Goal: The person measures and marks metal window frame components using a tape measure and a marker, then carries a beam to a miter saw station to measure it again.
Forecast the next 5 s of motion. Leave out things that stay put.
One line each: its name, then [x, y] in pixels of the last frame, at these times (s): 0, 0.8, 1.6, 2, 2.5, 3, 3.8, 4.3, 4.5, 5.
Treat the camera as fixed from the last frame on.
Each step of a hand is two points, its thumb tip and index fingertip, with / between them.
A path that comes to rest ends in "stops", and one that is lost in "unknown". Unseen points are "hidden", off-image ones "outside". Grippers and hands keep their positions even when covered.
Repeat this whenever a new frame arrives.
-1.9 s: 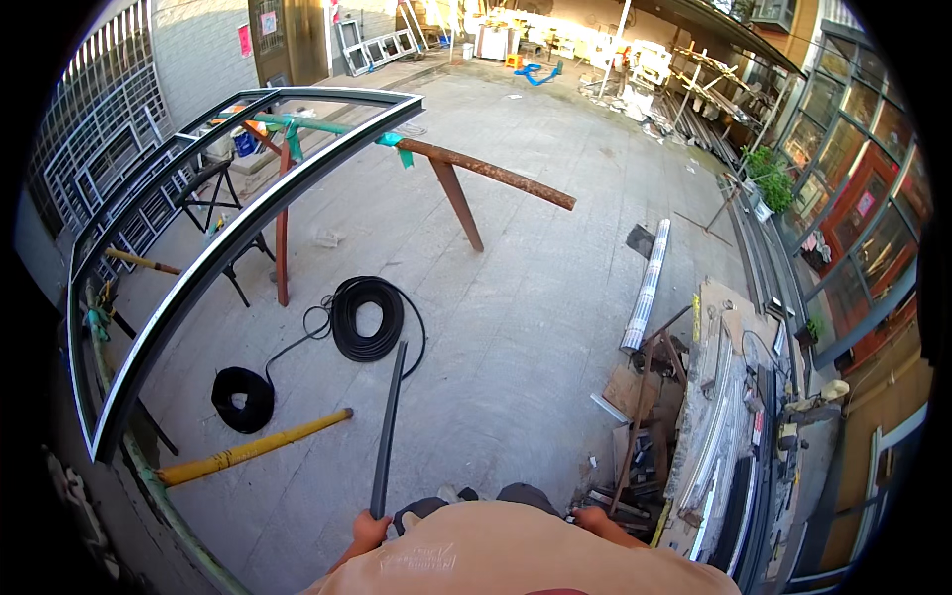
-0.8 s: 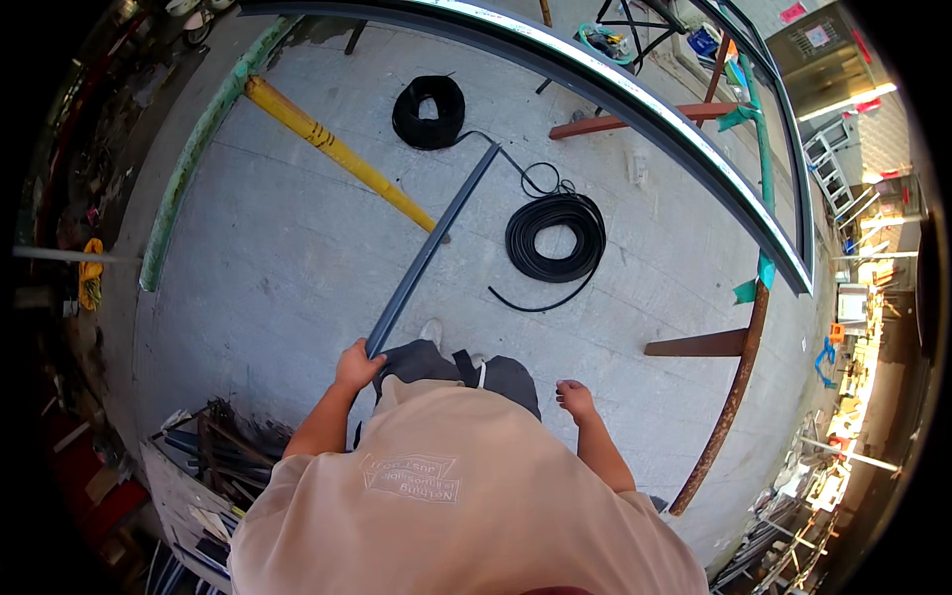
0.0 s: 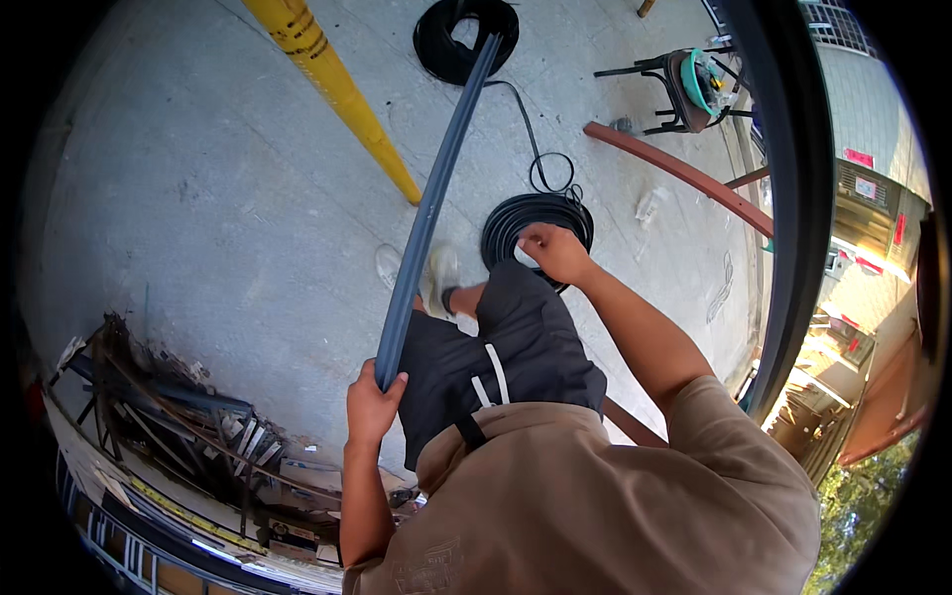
long gray metal trim strip: [409, 275] [482, 131] [567, 7] outside outside outside [701, 16] [688, 39] [693, 56] [721, 81]
yellow-handled pliers: hidden hidden [713, 88] [713, 88] [698, 94] [727, 99] [767, 107] [791, 99] [799, 108] [844, 153]
left hand: [403, 378]/[383, 368] [463, 207]/[454, 208] [553, 53]/[547, 50] [582, 21]/[574, 19] outside outside [700, 25]/[691, 17] [668, 10]/[661, 3] [674, 7]/[665, 2] [710, 13]/[706, 10]
right hand: [523, 245]/[525, 243] [568, 172]/[568, 163] [580, 142]/[580, 137] [705, 87]/[713, 93] [705, 99]/[699, 105] [728, 106]/[717, 110] [771, 118]/[756, 106] [793, 115]/[782, 97] [799, 117]/[789, 101] [838, 157]/[837, 142]

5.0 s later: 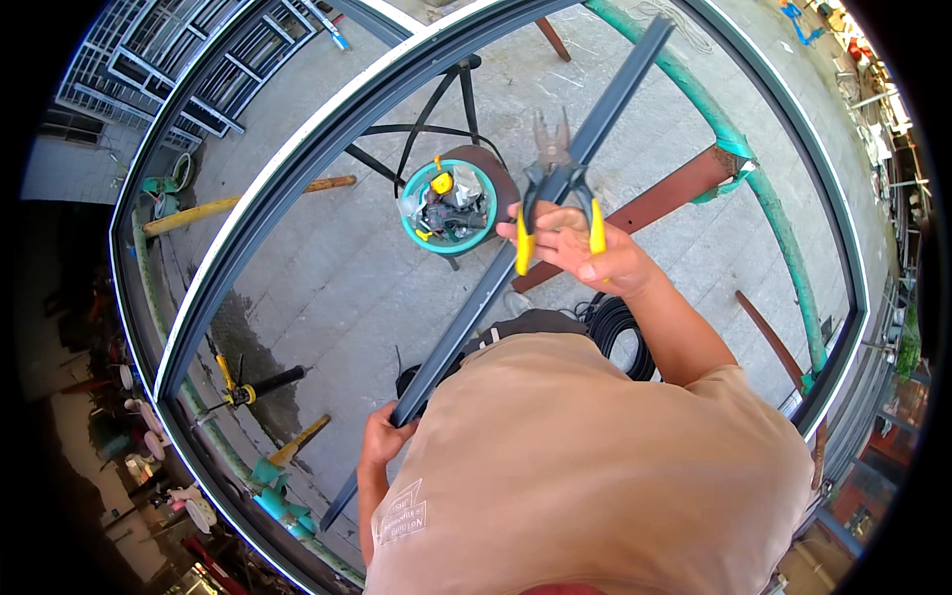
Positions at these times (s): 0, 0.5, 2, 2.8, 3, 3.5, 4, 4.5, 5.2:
long gray metal trim strip: [470, 315] [414, 248] [442, 258] [461, 265] [463, 264] [464, 259] [465, 259] [467, 258] [473, 262]
yellow-handled pliers: [556, 181] [587, 206] [562, 218] [582, 227] stops
left hand: [417, 423]/[411, 415] [380, 347]/[357, 338] [396, 338]/[377, 323] [413, 344]/[396, 328] [417, 343]/[399, 327] [418, 340]/[400, 324] [416, 339]/[404, 323] [419, 340]/[405, 324] [446, 358]/[428, 350]
right hand: [584, 277]/[533, 219] [583, 281]/[560, 234] [573, 273]/[560, 252] [593, 280]/[579, 259] [597, 281]/[581, 259] [597, 278]/[584, 257] [596, 278]/[582, 259] [596, 275]/[586, 260] [592, 268]/[595, 266]

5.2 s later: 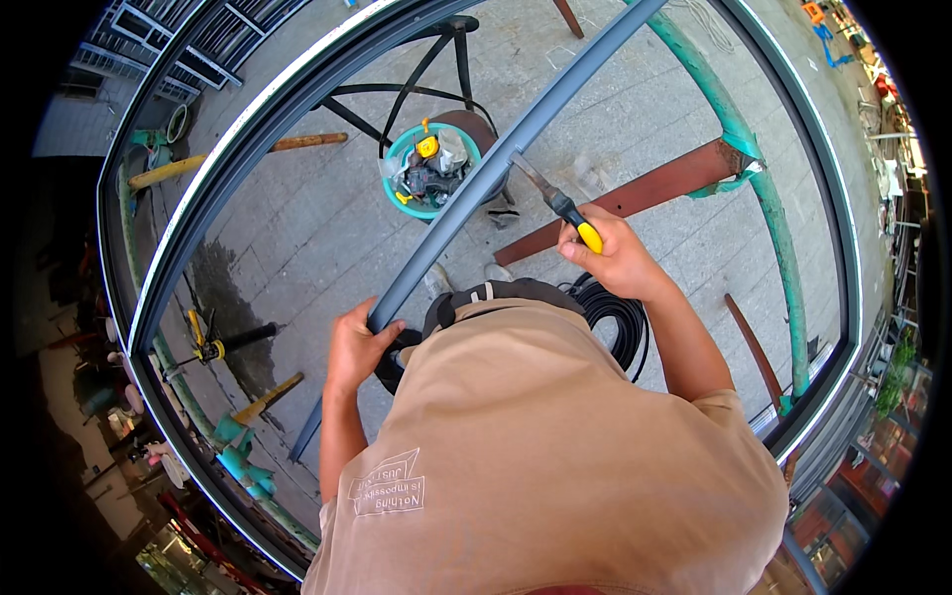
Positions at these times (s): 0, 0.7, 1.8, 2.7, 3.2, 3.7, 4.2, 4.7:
long gray metal trim strip: [442, 231] [445, 241] [436, 232] [438, 235] [446, 226] [415, 233] [392, 257] [323, 294]
yellow-handled pliers: [561, 204] [532, 226] [528, 216] [538, 214] [535, 214] [574, 207] [568, 204] [485, 251]
left hand: [403, 329]/[386, 318] [448, 265]/[430, 260] [438, 256]/[414, 242] [452, 258]/[431, 253] [442, 252]/[421, 241] [431, 248]/[434, 250] [400, 275]/[413, 279] [332, 320]/[352, 315]
right hand: [565, 251]/[569, 249] [544, 265]/[552, 263] [538, 259]/[552, 261] [546, 257]/[561, 255] [542, 253]/[562, 257] [572, 232]/[559, 233] [567, 213]/[553, 214] [481, 263]/[497, 268]

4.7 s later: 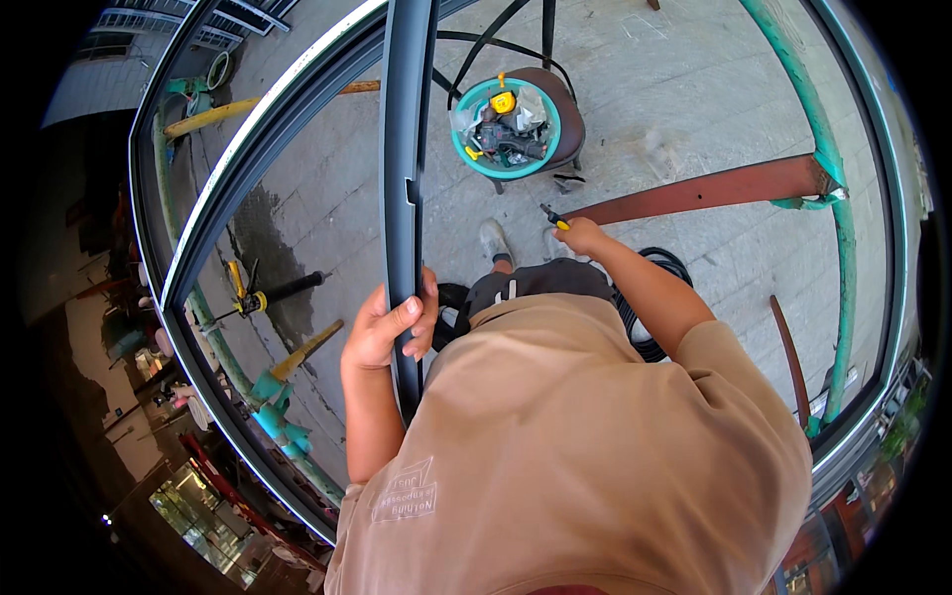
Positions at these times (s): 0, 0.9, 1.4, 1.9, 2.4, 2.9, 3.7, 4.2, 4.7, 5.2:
long gray metal trim strip: [403, 268] [314, 225] [395, 167] [479, 177] [301, 160] [301, 168] [443, 13] [449, 12] [453, 9] [444, 4]
yellow-handled pliers: [556, 220] [537, 185] [528, 168] stops
left hand: [414, 301]/[433, 292] [314, 255]/[342, 253] [387, 212]/[418, 224] [461, 243]/[439, 174] [268, 203]/[256, 170] [260, 205]/[253, 179] [256, 188]/[249, 151] [252, 185]/[242, 152] stops
right hand: [552, 233]/[566, 239] [486, 165]/[490, 160] [465, 15]/[417, 34] unknown

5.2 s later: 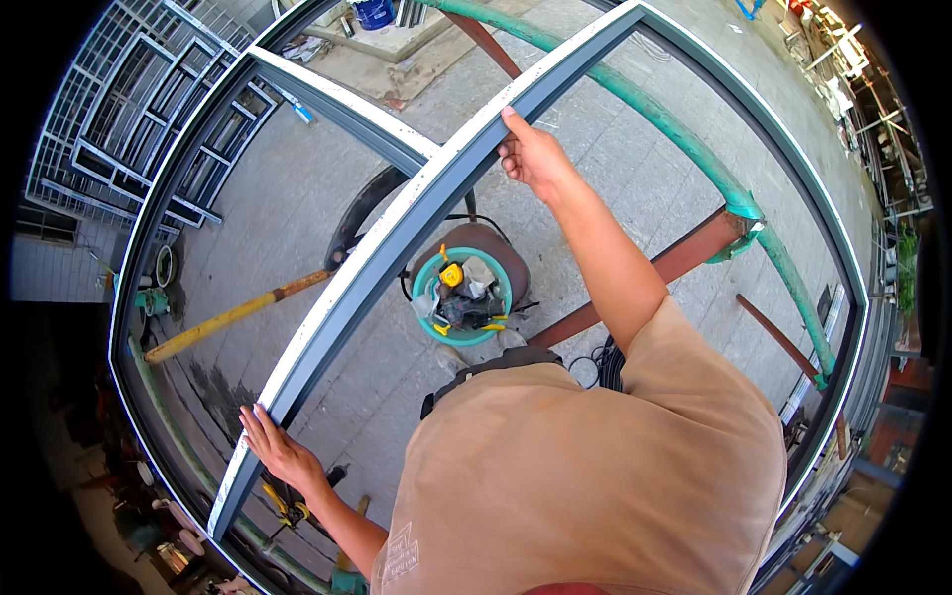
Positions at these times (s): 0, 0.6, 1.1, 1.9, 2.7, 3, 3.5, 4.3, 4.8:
long gray metal trim strip: [396, 241] [400, 241] [416, 234] [420, 220] [429, 207] [434, 205] [438, 207] [382, 268] [361, 285]
right hand: [507, 112]/[501, 142] [501, 108]/[499, 137] [550, 68]/[543, 92] [576, 41]/[565, 65] [593, 30]/[594, 49] [592, 28]/[594, 47] [584, 26]/[585, 45] [506, 105]/[500, 135] [503, 110]/[500, 143]

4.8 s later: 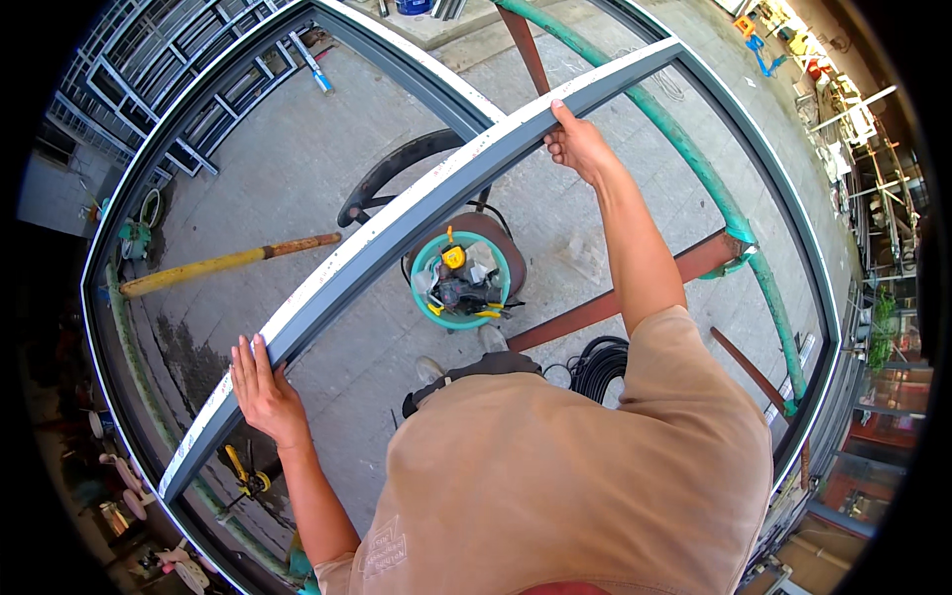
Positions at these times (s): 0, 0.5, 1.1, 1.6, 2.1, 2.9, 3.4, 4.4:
long gray metal trim strip: [416, 220] [432, 215] [358, 275] [257, 359] stops
left hand: [273, 368]/[255, 336] [274, 370]/[254, 337] [282, 363]/[255, 331] [340, 528]/[256, 418] [297, 531]/[266, 455] [272, 278]/[260, 274] [277, 282]/[281, 295] [297, 281]/[299, 295]
right hand: [555, 103]/[544, 133] [550, 102]/[544, 134] [551, 118]/[552, 147] [462, 121]/[468, 115] [479, 114]/[482, 112] [481, 142]/[485, 128] [467, 276]/[462, 266] [446, 256]/[443, 241]

